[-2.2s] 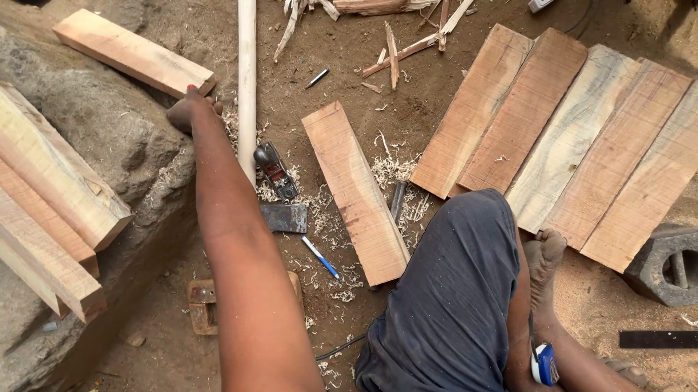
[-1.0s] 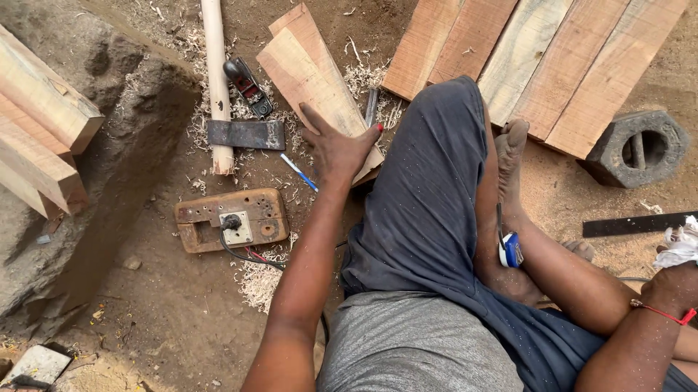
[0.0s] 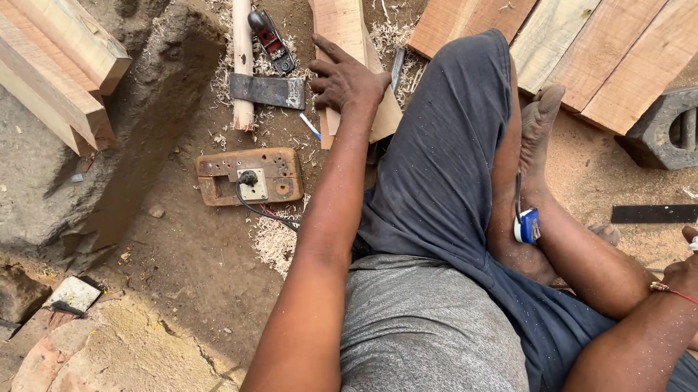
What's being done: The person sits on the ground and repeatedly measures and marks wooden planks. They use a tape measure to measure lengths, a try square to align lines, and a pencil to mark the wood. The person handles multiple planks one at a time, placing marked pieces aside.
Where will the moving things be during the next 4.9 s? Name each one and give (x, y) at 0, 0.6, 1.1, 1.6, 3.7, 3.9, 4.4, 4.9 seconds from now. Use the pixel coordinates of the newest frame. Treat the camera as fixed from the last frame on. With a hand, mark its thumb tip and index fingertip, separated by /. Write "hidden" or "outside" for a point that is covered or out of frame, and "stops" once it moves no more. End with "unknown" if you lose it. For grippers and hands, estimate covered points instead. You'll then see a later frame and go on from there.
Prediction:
pale wooden plank: (340, 44) (326, 57) (333, 69) (333, 69) (333, 69) (333, 69) (333, 69) hidden
reddish wooden plank: (376, 76) (330, 82) (358, 65) stops
pinkish-grey wooden plank: (49, 74) (49, 74) (49, 74) (49, 74) hidden (54, 66) (238, 93) (345, 25)
blue and white pen: (311, 126) (311, 126) (300, 132) (289, 138) hidden hidden hidden hidden
left hand: (390, 76)/(310, 36) (352, 93)/(293, 48) (307, 118)/(292, 128) (276, 117)/(264, 119) (86, 36)/outside (113, 79)/(32, 71) (272, 155)/(238, 86) (218, 73)/(185, 58)
right hand: (563, 98)/(507, 91) (547, 106)/(500, 97) (567, 108)/(507, 93) (573, 106)/(511, 89) (563, 101)/(527, 112) (565, 103)/(538, 118) (557, 99)/(520, 111) (568, 90)/(547, 120)

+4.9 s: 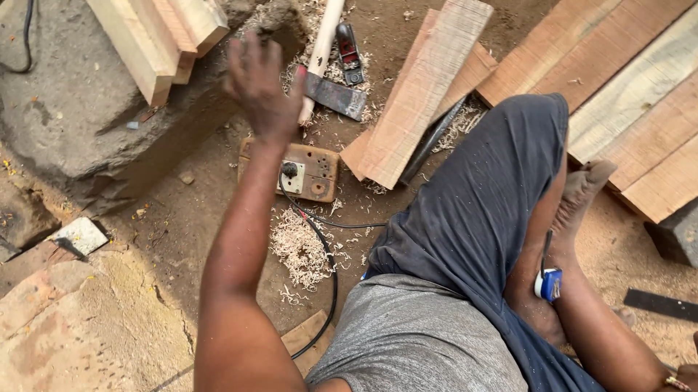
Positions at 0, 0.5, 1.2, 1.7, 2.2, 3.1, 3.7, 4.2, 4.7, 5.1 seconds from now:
bunch of yellowish wooden planks: (131, 38) (125, 13) (288, 48) (453, 100) (469, 102) (386, 62) (382, 72) stops
thick yellow and pink plank: (199, 17) (199, 17) (199, 17) (199, 17) (199, 17) (199, 17) outside outside outside outside
left hand: (296, 71)/(272, 50) (157, 14)/(130, 18) (310, 140)/(249, 74) (422, 160)/(391, 84) (434, 162)/(422, 105) (376, 137)/(355, 74) (228, 16)/outside (363, 41)/outside (651, 137)/outside (602, 158)/(673, 122)
right hand: (610, 173)/(583, 195) (605, 171)/(577, 191) (608, 172)/(562, 175) (603, 176)/(562, 178) (611, 173)/(565, 166) (612, 175)/(571, 176) (607, 173)/(577, 192) outside outside outside

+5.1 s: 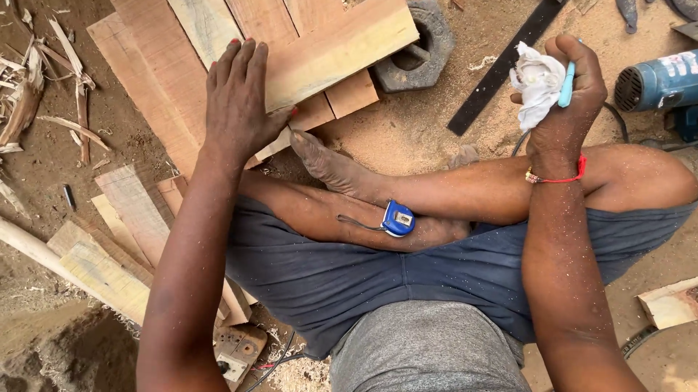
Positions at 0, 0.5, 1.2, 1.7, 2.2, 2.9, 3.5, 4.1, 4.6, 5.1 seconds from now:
thick yellow and pink plank: (327, 52) (361, 62) (347, 63) stops
blue tape measure: (398, 219) (398, 219) (394, 239) (391, 256) (384, 199) (349, 153) (358, 166) (269, 111) (211, 74) (205, 77)
light blue pen: (567, 83) (591, 88) outside (495, 262) (436, 181) (423, 145) (419, 149) (466, 73) (499, 21) (543, 44)
white cloth: (537, 85) (559, 90) outside (462, 282) (424, 200) (412, 166) (408, 163) (446, 87) (470, 37) (548, 67)
left hand: (290, 112)/(263, 49) (345, 107)/(348, 53) (397, 247)/(396, 217) (410, 262)/(399, 225) (415, 219)/(383, 158) (365, 163)/(357, 127) (369, 166)/(363, 128) unknown
right hand: (553, 59)/(558, 38) (577, 62)/(568, 50) outside (448, 269)/(457, 246) (407, 193)/(407, 169) (400, 148)/(393, 132) (402, 143)/(389, 135) unknown

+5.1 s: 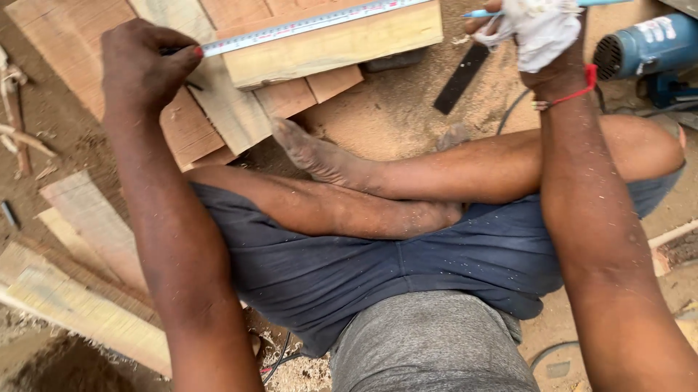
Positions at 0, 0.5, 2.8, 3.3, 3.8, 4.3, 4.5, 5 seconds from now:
blue tape measure: (169, 57) (170, 53) hidden (380, 235) stops
light blue pen: (534, 7) (522, 15) hidden outside outside outside outside (623, 7)
white cloth: (540, 30) (475, 36) hidden outside outside outside outside (616, 105)
left hand: (196, 50)/(190, 39) (201, 47)/(192, 33) (333, 169)/(320, 163) (559, 45)/(569, 15) outside outside outside/(697, 67) (598, 170)/(614, 159)
right hand: (500, 11)/outside (453, 25)/(462, 0) (650, 8)/outside (695, 11)/outside outside outside outside (651, 9)/outside

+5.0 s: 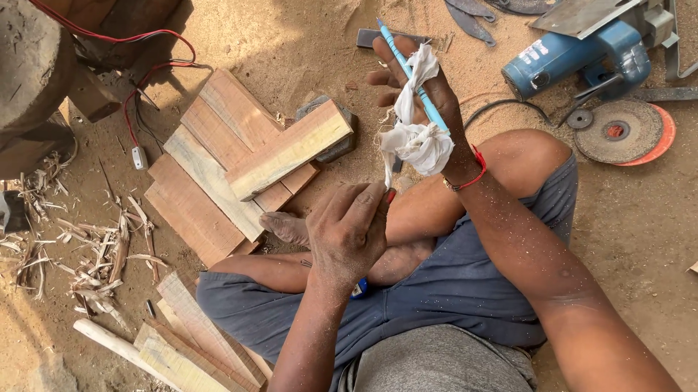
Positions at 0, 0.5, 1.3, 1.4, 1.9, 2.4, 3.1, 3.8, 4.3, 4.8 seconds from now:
light blue pen: (412, 76) (385, 103) (342, 193) (354, 229) (396, 312) (395, 319) (396, 304) (393, 301) (369, 331) (369, 330)
white cloth: (414, 142) (387, 170) (378, 258) (390, 295) (398, 360) (398, 363) (409, 359) (411, 351) (410, 372) (408, 376)
left hand: (390, 194)/(383, 184) (388, 227)/(390, 213) (356, 257)/(359, 256) (366, 296)/(363, 295) (364, 366)/(369, 352) (362, 364)/(357, 357) outside/(382, 377) outside/(395, 377) outside/(387, 379) (345, 390)/(335, 355)
right hand: (421, 73)/(397, 44) (372, 136)/(372, 71) (347, 259)/(318, 172) (361, 290)/(329, 210) (400, 376)/(374, 303) (399, 377)/(371, 308) (394, 361)/(381, 280) (386, 348)/(376, 277) (377, 371)/(346, 313) (390, 366)/(350, 317)

